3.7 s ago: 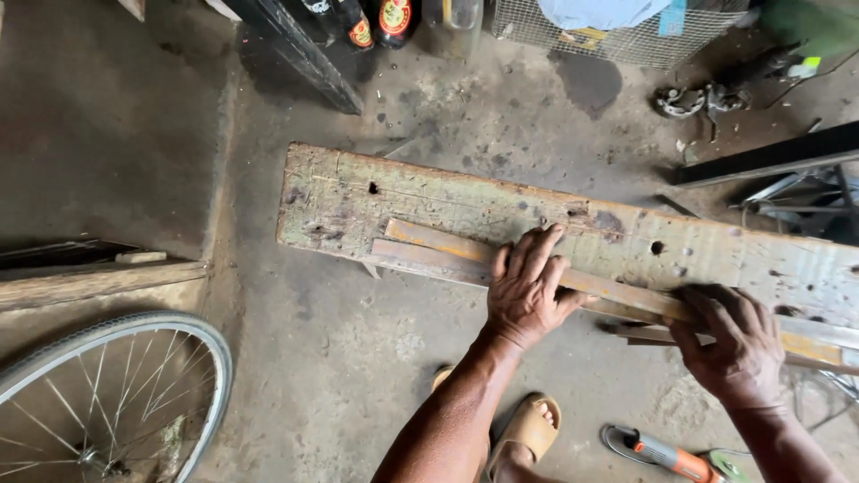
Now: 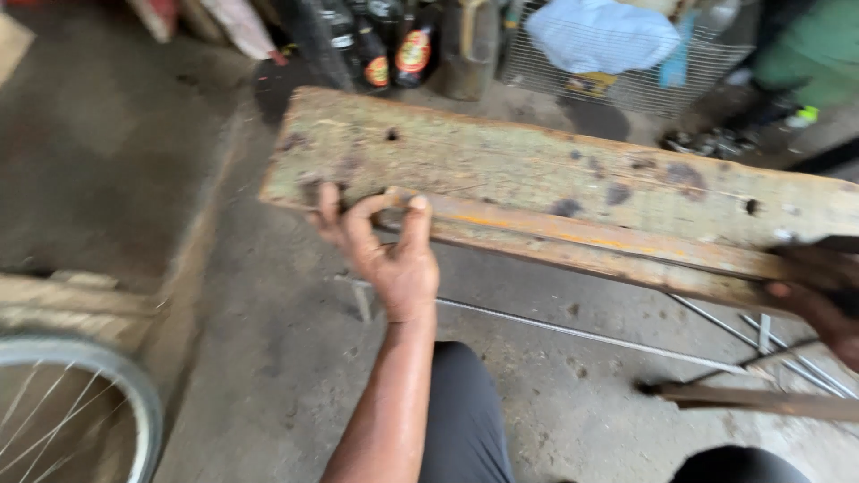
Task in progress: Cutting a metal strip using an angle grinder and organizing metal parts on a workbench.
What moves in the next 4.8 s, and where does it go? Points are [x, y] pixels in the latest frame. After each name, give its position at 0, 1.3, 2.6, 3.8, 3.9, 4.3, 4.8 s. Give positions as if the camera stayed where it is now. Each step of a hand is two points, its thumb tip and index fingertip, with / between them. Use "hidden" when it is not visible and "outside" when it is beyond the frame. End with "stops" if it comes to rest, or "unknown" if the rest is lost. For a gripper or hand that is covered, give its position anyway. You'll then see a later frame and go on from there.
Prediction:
rusty orange flat metal strip: [638, 246] [679, 245] [683, 250] [652, 243] [650, 243] [664, 244] [669, 246]
left hand: [415, 204]/[397, 205] [685, 259]/[687, 236] [400, 206]/[386, 205] outside outside outside outside
right hand: [778, 284]/[786, 253] [757, 281]/[785, 237] [740, 271]/[758, 256] [745, 281]/[764, 251] [750, 283]/[767, 258] [744, 283]/[747, 273] [742, 289]/[736, 300]

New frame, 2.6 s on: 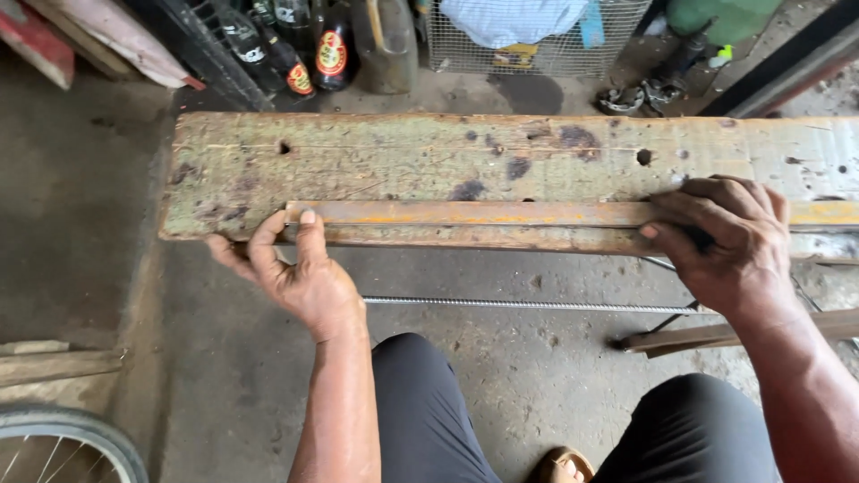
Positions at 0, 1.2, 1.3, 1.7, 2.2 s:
rusty orange flat metal strip: [580, 213] [559, 211] [557, 211] [566, 211] [569, 212]
left hand: [304, 220]/[288, 222] [808, 225]/[798, 218] [792, 215]/[782, 220] [800, 206]/[791, 217] [805, 222]/[800, 223]
right hand: [644, 222]/[656, 205] [651, 232]/[662, 199] [655, 232]/[666, 206] [651, 234]/[653, 222] [650, 240]/[648, 251]

